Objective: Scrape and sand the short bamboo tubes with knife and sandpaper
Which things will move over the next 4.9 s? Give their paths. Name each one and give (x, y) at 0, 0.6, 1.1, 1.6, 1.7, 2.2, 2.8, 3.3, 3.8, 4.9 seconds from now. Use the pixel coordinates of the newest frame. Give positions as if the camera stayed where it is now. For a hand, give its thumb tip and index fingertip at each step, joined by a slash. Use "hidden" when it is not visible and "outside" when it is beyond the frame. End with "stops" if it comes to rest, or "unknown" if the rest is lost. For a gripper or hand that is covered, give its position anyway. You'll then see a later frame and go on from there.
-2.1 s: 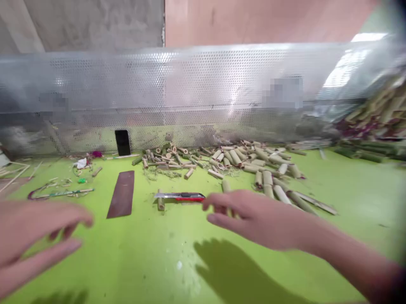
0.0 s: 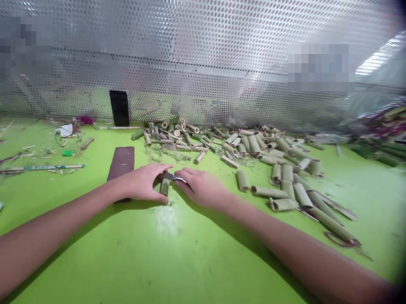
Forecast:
red and black utility knife: (179, 179) (169, 190) (169, 192) (168, 193) (168, 194) (169, 194) (167, 199) (165, 200) (164, 206) (162, 210)
short green bamboo tube: (165, 187) (161, 199) (159, 203) (158, 202) (159, 201) (157, 202) (155, 205) (153, 207) (152, 207) (152, 204)
left hand: (171, 200)/(173, 168) (167, 186)/(157, 188) (170, 191)/(155, 192) (170, 190)/(157, 191) (171, 190)/(155, 191) (171, 192)/(153, 192) (168, 192)/(151, 194) (164, 192)/(147, 195) (165, 191)/(150, 195) (164, 194)/(148, 196)
right hand: (177, 182)/(176, 182) (170, 193)/(166, 188) (170, 197)/(168, 194) (167, 197)/(167, 192) (168, 199)/(167, 196) (168, 199)/(167, 197) (167, 202)/(166, 199) (163, 202)/(163, 199) (163, 206)/(163, 203) (161, 207)/(162, 204)

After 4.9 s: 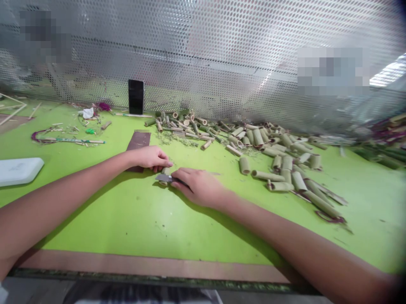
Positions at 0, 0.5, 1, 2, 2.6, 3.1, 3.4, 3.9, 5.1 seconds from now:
red and black utility knife: (174, 180) (176, 174) (176, 173) (175, 177) (177, 174) (176, 174) (174, 180) (175, 177) (177, 171)

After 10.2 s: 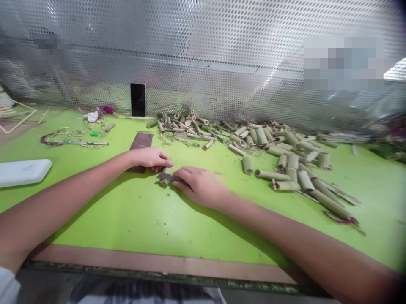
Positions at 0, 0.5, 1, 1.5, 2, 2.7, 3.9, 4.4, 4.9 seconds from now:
red and black utility knife: (176, 178) (175, 175) (176, 173) (176, 173) (173, 179) (174, 179) (176, 169) (176, 170) (176, 191)
right hand: (174, 179)/(175, 178) (174, 180)/(174, 179) (173, 180)/(174, 180) (173, 180)/(174, 179) (172, 180)/(174, 180) (173, 180)/(174, 180) (174, 172)/(173, 170) (174, 174)/(175, 174) (177, 191)/(177, 191)

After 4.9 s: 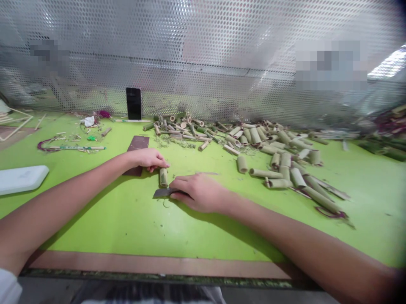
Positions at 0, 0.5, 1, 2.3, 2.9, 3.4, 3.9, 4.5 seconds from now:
red and black utility knife: (173, 193) (174, 172) (175, 186) (173, 172) (176, 185) (171, 192) (171, 191) (175, 175)
right hand: (173, 192)/(174, 192) (173, 175)/(174, 175) (174, 185)/(175, 186) (173, 177)/(174, 178) (173, 185)/(174, 185) (171, 189)/(172, 189) (171, 188)/(172, 188) (173, 177)/(173, 176)

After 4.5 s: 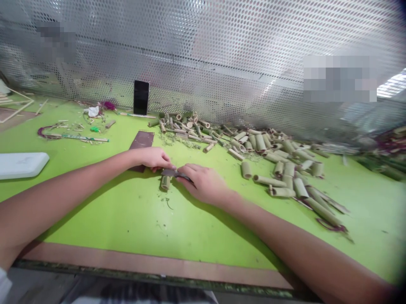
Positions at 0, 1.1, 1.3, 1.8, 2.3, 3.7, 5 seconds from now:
red and black utility knife: (179, 175) (178, 177) (178, 179) (179, 176) (178, 179) (177, 174) (172, 189)
right hand: (177, 177)/(177, 175) (176, 181)/(176, 179) (177, 183)/(177, 181) (178, 179)/(178, 179) (176, 182)/(176, 181) (175, 180)/(176, 179) (171, 187)/(173, 186)

